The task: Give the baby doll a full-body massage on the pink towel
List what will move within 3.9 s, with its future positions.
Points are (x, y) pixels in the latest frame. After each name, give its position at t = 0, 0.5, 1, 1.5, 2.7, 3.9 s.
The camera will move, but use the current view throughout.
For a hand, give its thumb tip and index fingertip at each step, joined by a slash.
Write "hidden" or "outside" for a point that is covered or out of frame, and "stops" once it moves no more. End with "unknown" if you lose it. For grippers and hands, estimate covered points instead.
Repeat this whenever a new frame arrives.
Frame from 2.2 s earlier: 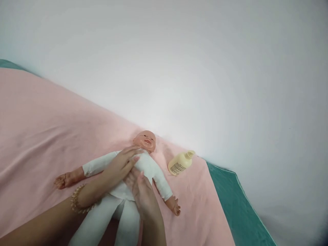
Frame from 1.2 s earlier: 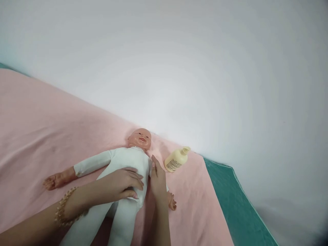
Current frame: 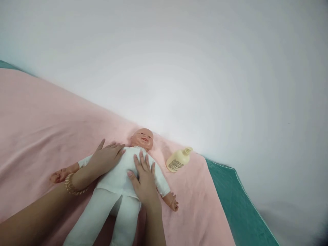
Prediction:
left hand: (123, 150)/(126, 146) (138, 172)/(142, 174) (141, 181)/(150, 171) (130, 156)/(133, 146) (141, 192)/(151, 189) (121, 153)/(128, 149)
right hand: (128, 171)/(135, 154) (146, 166)/(150, 156) (150, 167)/(151, 157) (133, 176)/(133, 161) (152, 164)/(152, 158) (111, 186)/(103, 182)

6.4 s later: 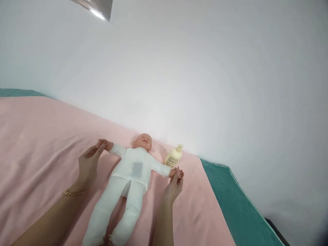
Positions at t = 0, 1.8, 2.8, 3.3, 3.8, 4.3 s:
left hand: (105, 145)/(105, 144) (101, 146)/(103, 144) (125, 163)/(126, 157) unknown
right hand: (178, 171)/(177, 168) (176, 172)/(177, 169) (152, 172)/(155, 165) (176, 174)/(175, 171) (173, 171)/(176, 168) (142, 176)/(140, 168)

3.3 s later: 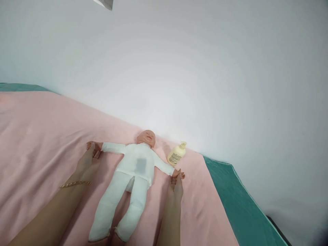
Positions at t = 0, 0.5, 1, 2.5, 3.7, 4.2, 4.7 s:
right hand: (179, 171)/(178, 168) (177, 168)/(179, 165) (146, 172)/(144, 164) unknown

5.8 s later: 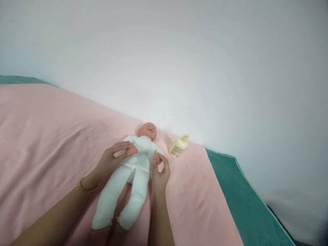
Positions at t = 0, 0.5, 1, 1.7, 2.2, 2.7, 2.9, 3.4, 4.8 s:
right hand: (155, 160)/(158, 153) (179, 165)/(180, 163) (175, 160)/(180, 157) (147, 164)/(144, 156) (181, 161)/(184, 160) (182, 166)/(183, 165) (178, 161)/(181, 159) (147, 163)/(145, 157) (178, 157)/(178, 154)

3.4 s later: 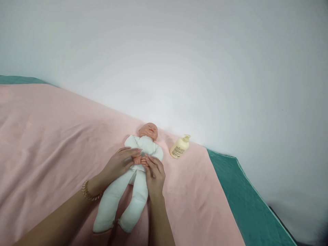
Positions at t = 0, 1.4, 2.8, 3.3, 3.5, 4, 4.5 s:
left hand: (135, 157)/(141, 152) (114, 131)/(113, 127) (127, 133)/(124, 127) (109, 158)/(103, 147) unknown
right hand: (148, 165)/(146, 158) (179, 158)/(180, 154) (167, 149)/(170, 143) (156, 180)/(165, 169) (155, 182)/(163, 171) (169, 160)/(170, 153) (169, 136)/(165, 135)

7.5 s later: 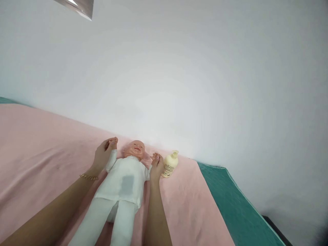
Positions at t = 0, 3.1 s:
left hand: (115, 142)/(116, 142) (117, 146)/(116, 154)

